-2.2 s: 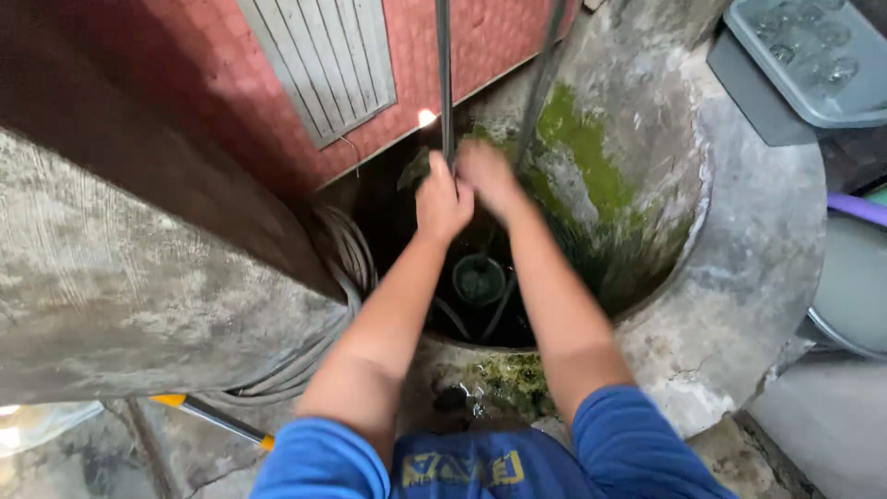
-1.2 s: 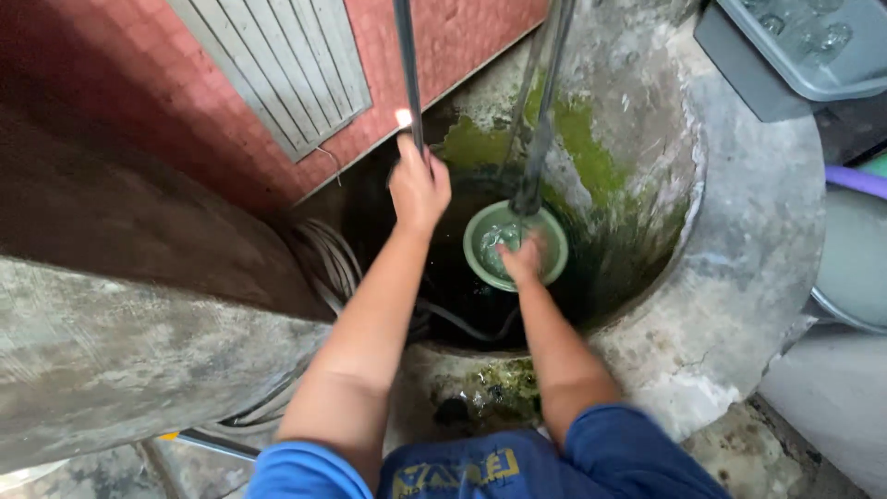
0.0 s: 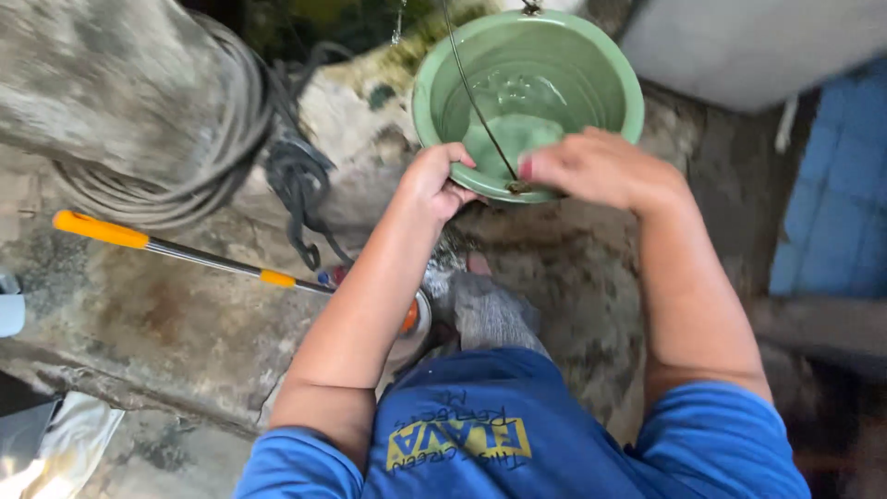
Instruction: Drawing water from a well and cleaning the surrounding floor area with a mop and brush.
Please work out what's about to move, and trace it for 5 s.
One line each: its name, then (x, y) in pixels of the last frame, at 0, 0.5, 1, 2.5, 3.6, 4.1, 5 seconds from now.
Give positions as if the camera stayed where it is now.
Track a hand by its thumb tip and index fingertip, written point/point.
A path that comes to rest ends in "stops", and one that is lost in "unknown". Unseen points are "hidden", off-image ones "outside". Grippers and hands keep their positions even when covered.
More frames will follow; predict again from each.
green plastic bucket: (528, 105) (577, 289) (529, 291) outside outside outside outside
black well rope: outside outside outside outside (475, 335) (460, 371) (474, 359)
left hand: (468, 156)/(471, 151) (530, 310)/(529, 305) (444, 342)/(450, 341) (483, 451)/(477, 382) (452, 310)/(437, 286) (479, 404)/(471, 388) (491, 331)/(490, 345)
right hand: (523, 178)/(526, 172) (595, 364)/(581, 349) (533, 304)/(528, 287) outside outside outside outside

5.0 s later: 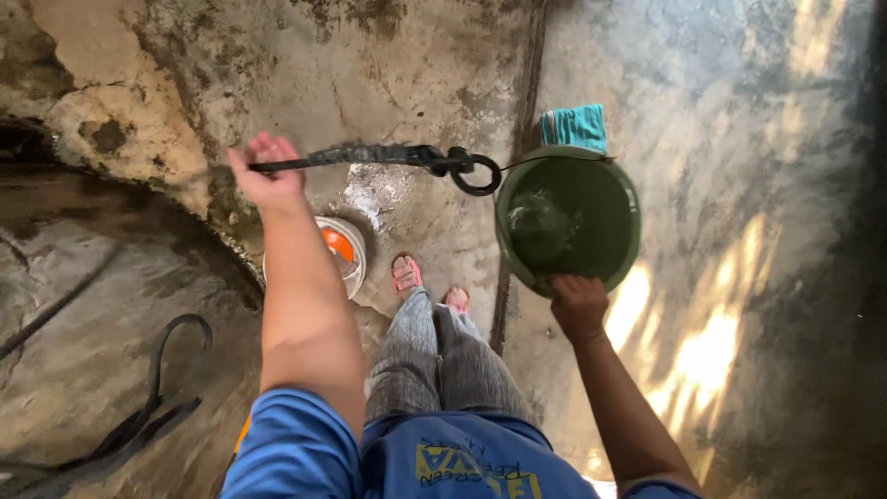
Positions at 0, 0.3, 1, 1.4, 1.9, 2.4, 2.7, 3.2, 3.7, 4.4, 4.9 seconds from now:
green plastic bucket: (568, 222) (579, 240) (427, 290) (435, 212) (445, 216) outside outside hidden hidden hidden hidden
black well rope: (284, 165) (295, 196) (339, 229) (352, 226) (304, 251) hidden outside hidden hidden outside outside
left hand: (230, 152)/(250, 149) (266, 196)/(277, 188) (365, 226)/(360, 222) (365, 219)/(363, 213) (332, 238)/(317, 216) unknown
right hand: (563, 287)/(555, 285) (568, 294)/(563, 295) (430, 279)/(440, 262) (426, 199)/(445, 187) (430, 263)/(428, 260) outside (203, 303)/(180, 271) (257, 219)/(231, 193) (15, 162)/outside outside outside

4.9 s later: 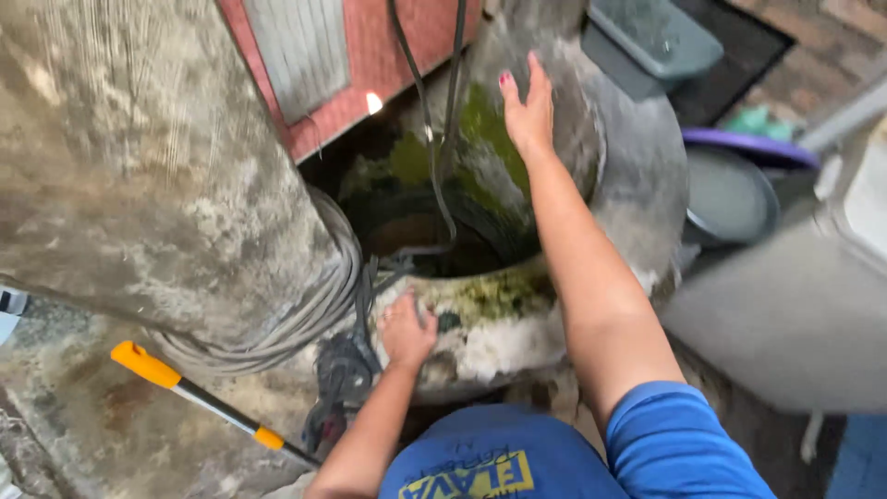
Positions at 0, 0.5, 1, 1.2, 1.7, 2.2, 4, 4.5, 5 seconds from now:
black well rope: (432, 152) (432, 152) (432, 152) (432, 152) outside (436, 18) (460, 206) (462, 198) (457, 148)
left hand: (430, 309)/(411, 285) (415, 144)/(393, 122) (436, 64)/(387, 43) (452, 65)/(402, 44) (434, 4)/outside (427, 70)/(420, 75) unknown

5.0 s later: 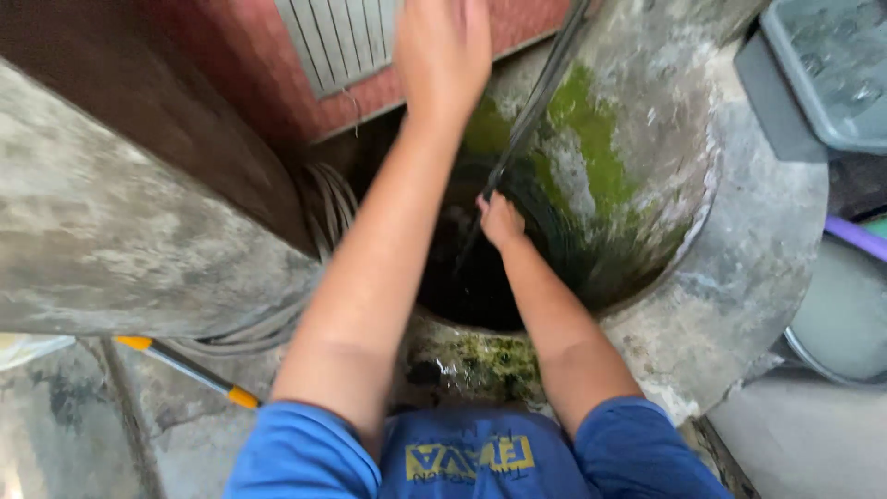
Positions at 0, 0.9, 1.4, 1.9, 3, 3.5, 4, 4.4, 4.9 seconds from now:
green plastic bucket: hidden hidden hidden (500, 293) (479, 196) (493, 195) (531, 341) outside outside
black well rope: (499, 173) (480, 124) (443, 140) (512, 78) (429, 167) (388, 166) outside stops
right hand: (480, 201)/(485, 203) (476, 154)/(484, 145) (466, 205)/(459, 165) (500, 111)/(509, 97) (464, 181)/(488, 168) (489, 133)/(491, 144) (553, 322)/(554, 334) outside outside

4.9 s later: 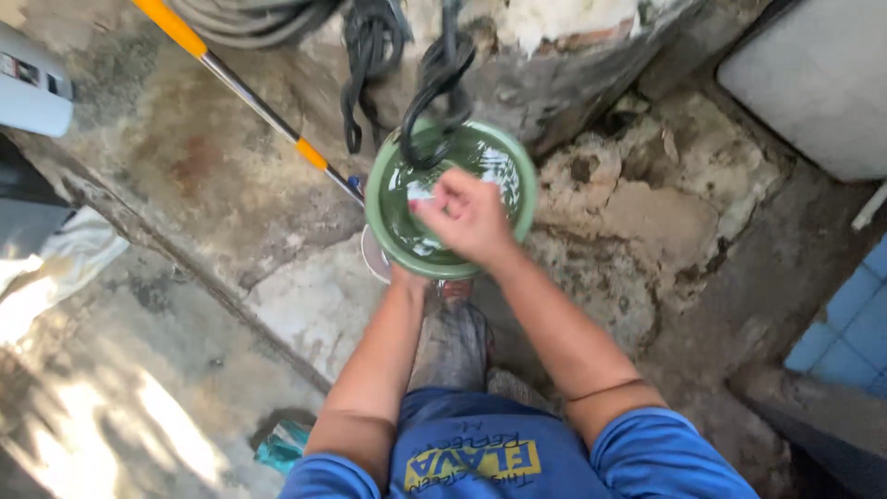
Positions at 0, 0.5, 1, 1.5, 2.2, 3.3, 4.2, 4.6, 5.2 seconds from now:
green plastic bucket: (450, 198) (375, 290) (363, 286) (353, 281) (392, 280) hidden hidden hidden hidden
mop with orange and steel handle: (312, 154) (312, 154) (312, 154) (312, 154) (312, 154) (312, 154) (302, 184) (309, 190) (267, 141)
small bottle of pink cleaner with blue cap: (370, 189) (370, 189) (370, 189) (370, 189) (370, 189) (370, 189) (372, 185) (343, 172) (204, 122)
left hand: (411, 207)/(427, 193) (347, 302)/(362, 293) (335, 306)/(342, 304) (342, 295)/(334, 296) (366, 293)/(373, 286) (362, 186)/(360, 187) (328, 206)/(326, 192) (334, 218)/(326, 196) (249, 159)/(199, 98)
right hand: (416, 205)/(439, 209) (350, 308)/(370, 308) (345, 294)/(360, 294) (358, 270)/(370, 269) (379, 272)/(388, 276) (405, 200)/(408, 190) (360, 198)/(365, 184) (338, 179)/(347, 168) (176, 107)/(187, 94)

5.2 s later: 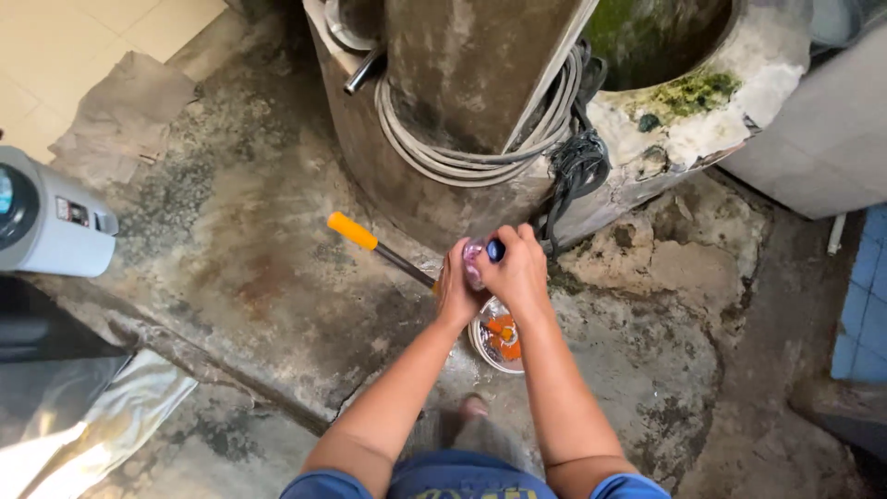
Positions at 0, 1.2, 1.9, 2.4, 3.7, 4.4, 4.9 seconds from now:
mop with orange and steel handle: (430, 281) (430, 281) hidden hidden (433, 291) (558, 317) (601, 319)
small bottle of pink cleaner with blue cap: (480, 259) (61, 250) (85, 273) (85, 276) (114, 223) hidden hidden
left hand: (497, 284)/(465, 237) (88, 247)/outside (93, 282)/(73, 292) (88, 283)/(101, 295) (378, 221)/(392, 240) (650, 266)/(640, 313) (696, 243)/(689, 279)
right hand: (484, 252)/(494, 239) (1, 245)/outside (64, 275)/(62, 267) (73, 275)/(65, 265) (442, 289)/(447, 275) (556, 330)/(578, 319) (580, 303)/(606, 304)

